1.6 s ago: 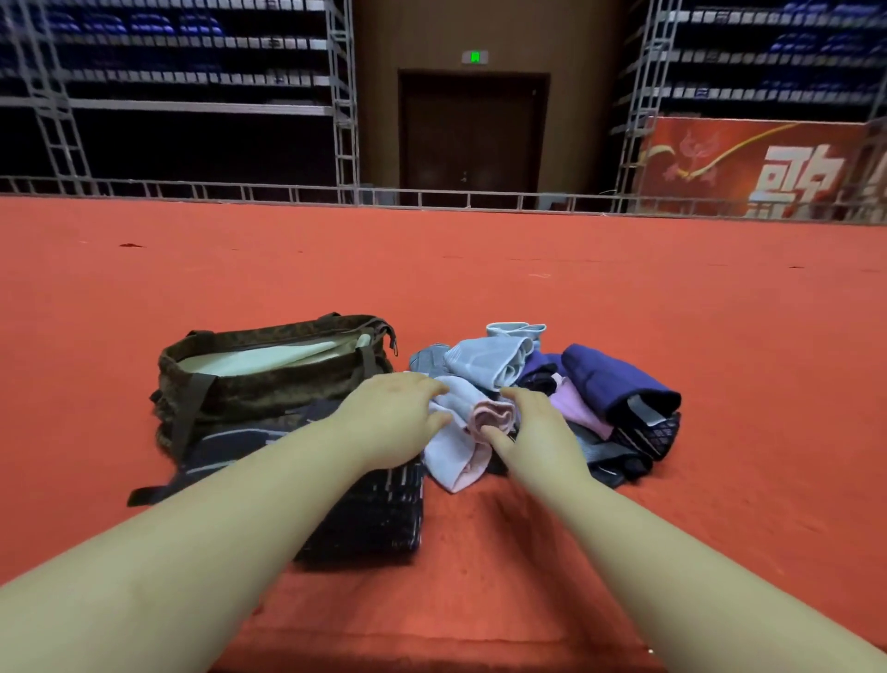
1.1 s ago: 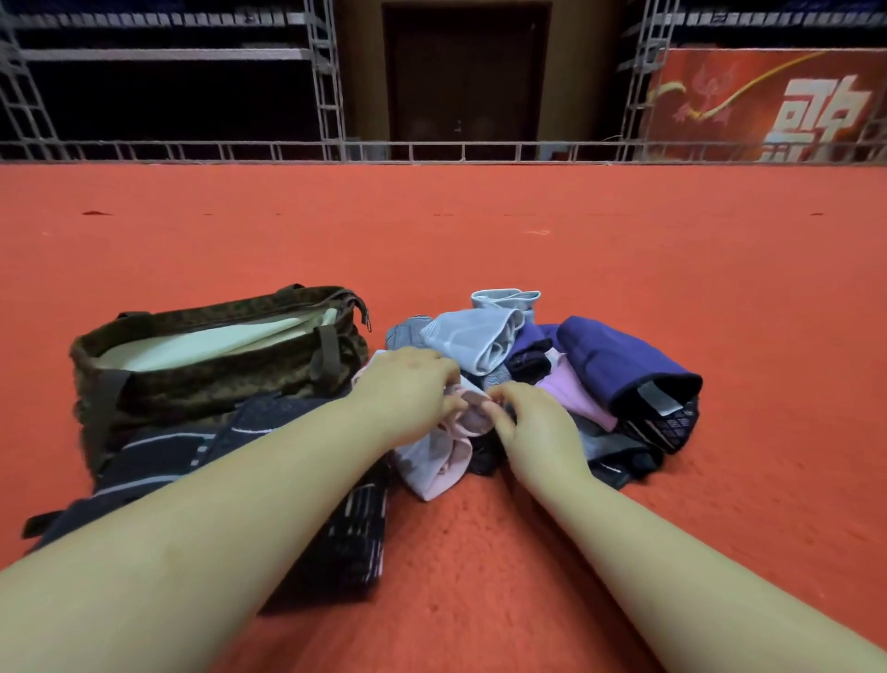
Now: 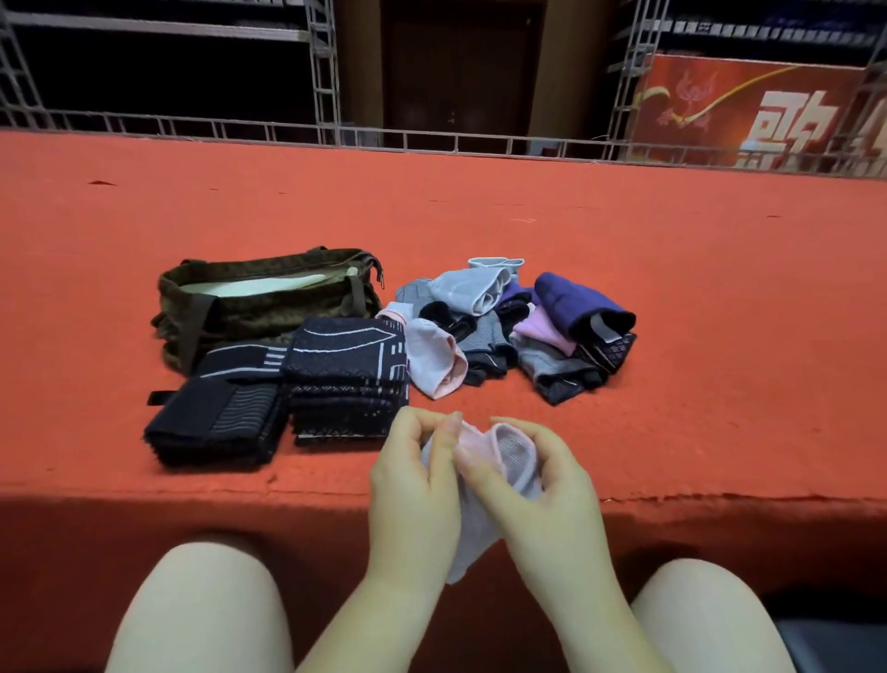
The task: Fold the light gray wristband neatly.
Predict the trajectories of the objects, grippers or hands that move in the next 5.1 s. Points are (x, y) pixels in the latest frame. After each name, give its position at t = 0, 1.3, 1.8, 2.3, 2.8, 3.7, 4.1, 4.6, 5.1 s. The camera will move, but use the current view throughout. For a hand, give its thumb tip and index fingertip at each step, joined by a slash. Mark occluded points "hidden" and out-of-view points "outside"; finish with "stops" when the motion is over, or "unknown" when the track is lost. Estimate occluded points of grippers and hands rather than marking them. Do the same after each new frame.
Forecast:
light pink wristband with gray lining: (485, 479) (463, 464) (461, 456) (463, 451) (522, 462) (503, 460) (477, 480) (467, 505) (487, 504)
left hand: (454, 421)/(458, 439) (338, 415)/(382, 432) (285, 405)/(333, 410) (254, 394)/(306, 411) (472, 441)/(456, 425) (396, 424)/(405, 438) (411, 427)/(429, 455) (421, 462)/(418, 445) (381, 444)/(379, 431)

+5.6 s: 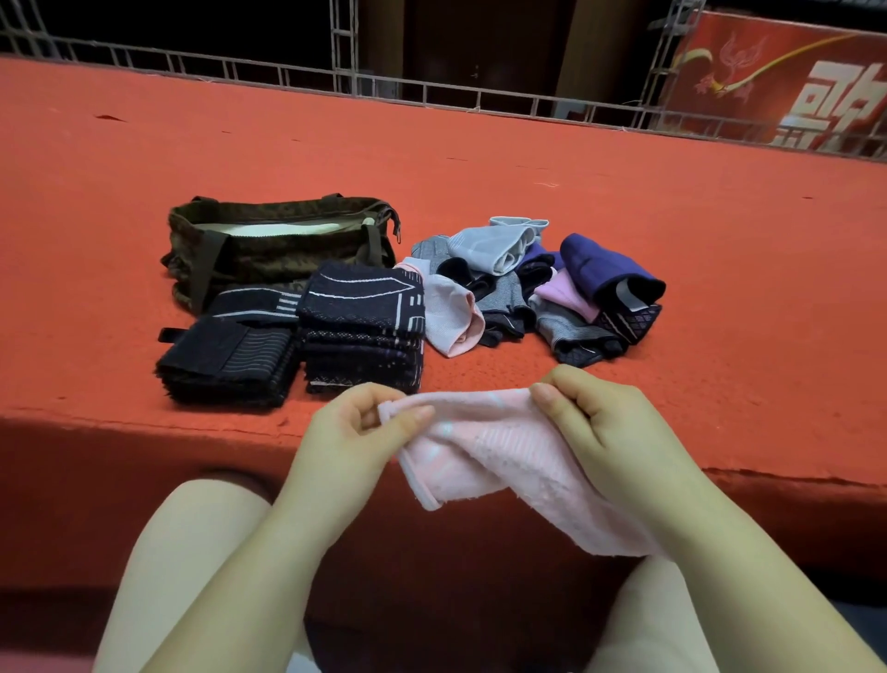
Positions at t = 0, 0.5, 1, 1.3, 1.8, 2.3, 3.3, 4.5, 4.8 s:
light pink wristband with gray lining: (513, 458) (529, 451) (533, 394) (542, 391) (504, 404) (518, 415) (532, 436) (536, 470) (540, 478)
left hand: (431, 410)/(425, 411) (429, 386)/(394, 413) (505, 406)/(494, 378) (500, 439)/(488, 423) (456, 375)/(449, 380) (386, 371)/(385, 373) (438, 416)/(446, 386) (554, 421)/(547, 427) (528, 443)/(516, 429)
right hand: (538, 387)/(548, 419) (553, 383)/(558, 415) (526, 379)/(535, 367) (578, 406)/(581, 412) (549, 392)/(556, 392) (610, 372)/(630, 383) (622, 403)/(622, 394) (581, 453)/(580, 410) (582, 417)/(632, 422)

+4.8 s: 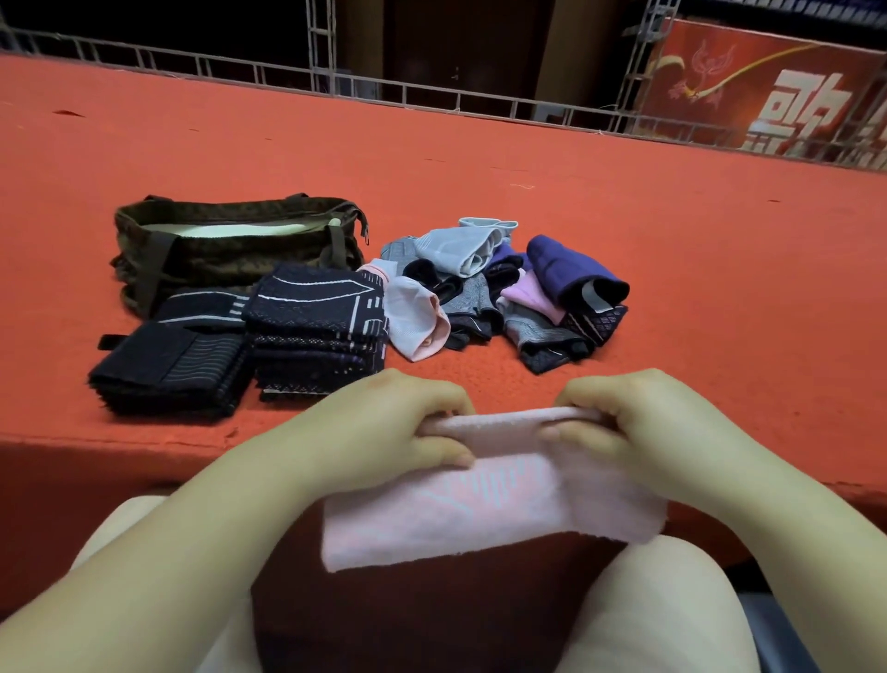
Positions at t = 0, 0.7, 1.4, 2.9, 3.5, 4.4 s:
light pink wristband with gray lining: (492, 488) (526, 445) (524, 441) (545, 464) (417, 415) (326, 280)
left hand: (480, 451)/(469, 437) (473, 435)/(465, 406) (421, 476)/(421, 457) (549, 459)/(527, 443) (388, 360)/(407, 350) (297, 253)/(296, 199)
right hand: (535, 424)/(586, 428) (583, 397)/(591, 381) (453, 498)/(475, 420) (560, 476)/(590, 464) (432, 447)/(425, 434) (340, 273)/(368, 213)

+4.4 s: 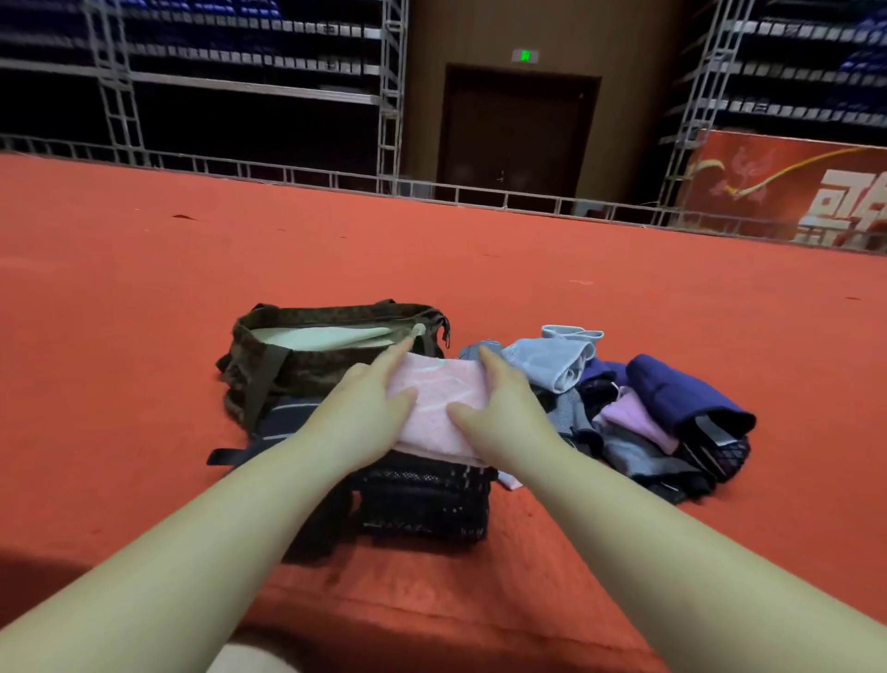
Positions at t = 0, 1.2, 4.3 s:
light pink wristband with gray lining: (437, 405) (466, 448) (466, 448)
light pink wristband with gray lining: (509, 480) (524, 443) hidden
left hand: (415, 381)/(415, 326) (491, 387)/(497, 380) unknown
right hand: (453, 401)/(479, 337) (541, 452)/(542, 440) unknown

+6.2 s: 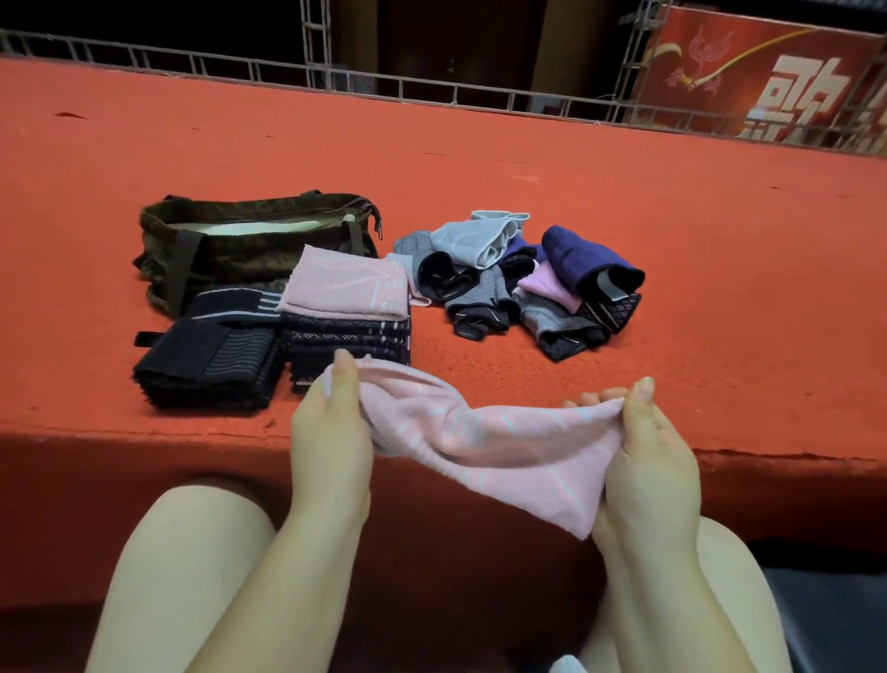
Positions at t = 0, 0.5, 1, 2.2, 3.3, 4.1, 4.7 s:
light pink wristband with gray lining: hidden (536, 438) (485, 483) (484, 495) (500, 452) (506, 420) (524, 467)

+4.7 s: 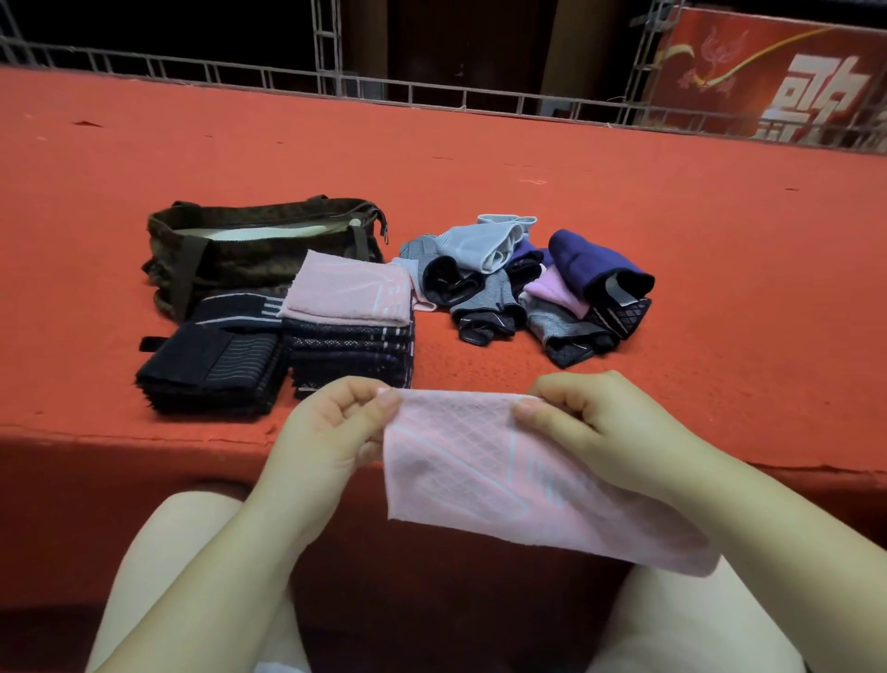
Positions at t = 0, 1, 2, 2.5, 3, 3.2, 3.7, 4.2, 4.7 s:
light pink wristband with gray lining: (527, 479) (555, 426) (538, 431) (569, 456) (550, 458) (521, 429) (389, 257) (352, 283) (360, 281)
left hand: (397, 395)/(396, 402) (512, 417)/(504, 376) (478, 415)/(477, 398) (560, 419)/(537, 403) (565, 424)/(572, 421) (530, 369)/(544, 376) (344, 230)/(363, 228) (312, 276)/(301, 258) (345, 261)/(351, 221)
right hand: (516, 406)/(558, 425) (507, 422)/(505, 388) (532, 423)/(517, 439) (604, 434)/(629, 387) (581, 401)/(586, 415) (543, 360)/(550, 375) (416, 258)/(418, 261) (373, 260)/(407, 248) (372, 248)/(386, 219)

